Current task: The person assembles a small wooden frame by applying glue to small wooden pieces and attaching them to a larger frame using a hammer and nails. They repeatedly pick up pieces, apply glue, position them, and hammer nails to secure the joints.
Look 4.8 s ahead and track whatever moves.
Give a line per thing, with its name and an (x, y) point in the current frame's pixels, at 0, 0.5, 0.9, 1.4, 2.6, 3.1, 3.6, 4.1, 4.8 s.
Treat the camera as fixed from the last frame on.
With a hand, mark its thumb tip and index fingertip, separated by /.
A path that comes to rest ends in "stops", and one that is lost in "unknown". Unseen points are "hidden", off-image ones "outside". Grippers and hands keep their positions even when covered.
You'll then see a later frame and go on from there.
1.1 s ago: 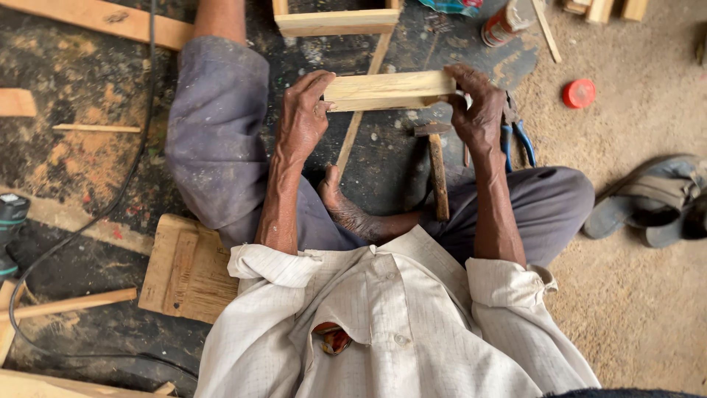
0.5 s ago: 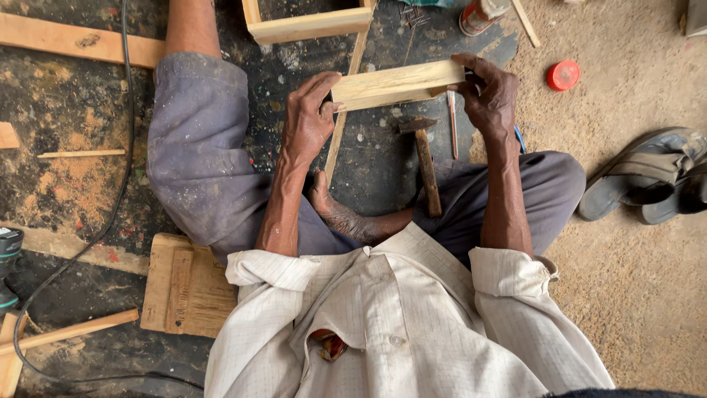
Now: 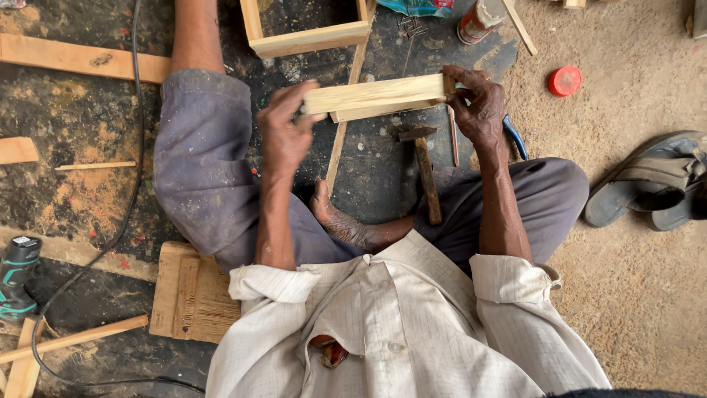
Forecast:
flat pale wooden slat: (374, 93) (360, 118) (367, 116) (360, 119) stops
U-shaped wooden frame piece: (389, 109) (397, 78) stops
wooden-handled hammer: (425, 170) (425, 170) (425, 170) (425, 170) (425, 172) (428, 170) (455, 142) (437, 139) (443, 135)
left hand: (312, 110)/(314, 80) (311, 130)/(312, 105) (351, 125)/(359, 104) (397, 42)/(408, 31) (397, 116)/(404, 109) (407, 107)/(405, 104) (405, 110)/(410, 100) (406, 113)/(408, 95) (408, 114)/(406, 94)
right hand: (436, 94)/(445, 64) (448, 70)/(458, 43) (456, 158)/(447, 134) (433, 171)/(424, 158) (418, 179)/(425, 146) (421, 185)/(432, 162) (444, 175)/(467, 143) (441, 170)/(443, 140) (445, 165)/(447, 136)

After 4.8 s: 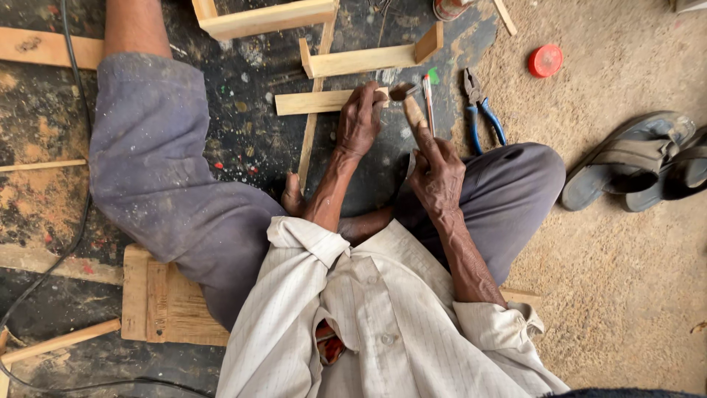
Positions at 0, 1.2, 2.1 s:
wooden-handled hammer: (418, 123) (411, 131) (410, 139)
left hand: (383, 98)/(379, 76) (381, 90)/(377, 74) (378, 29)/(395, 12)
right hand: (421, 152)/(422, 123) (413, 154)/(411, 128) (414, 168)/(412, 143)

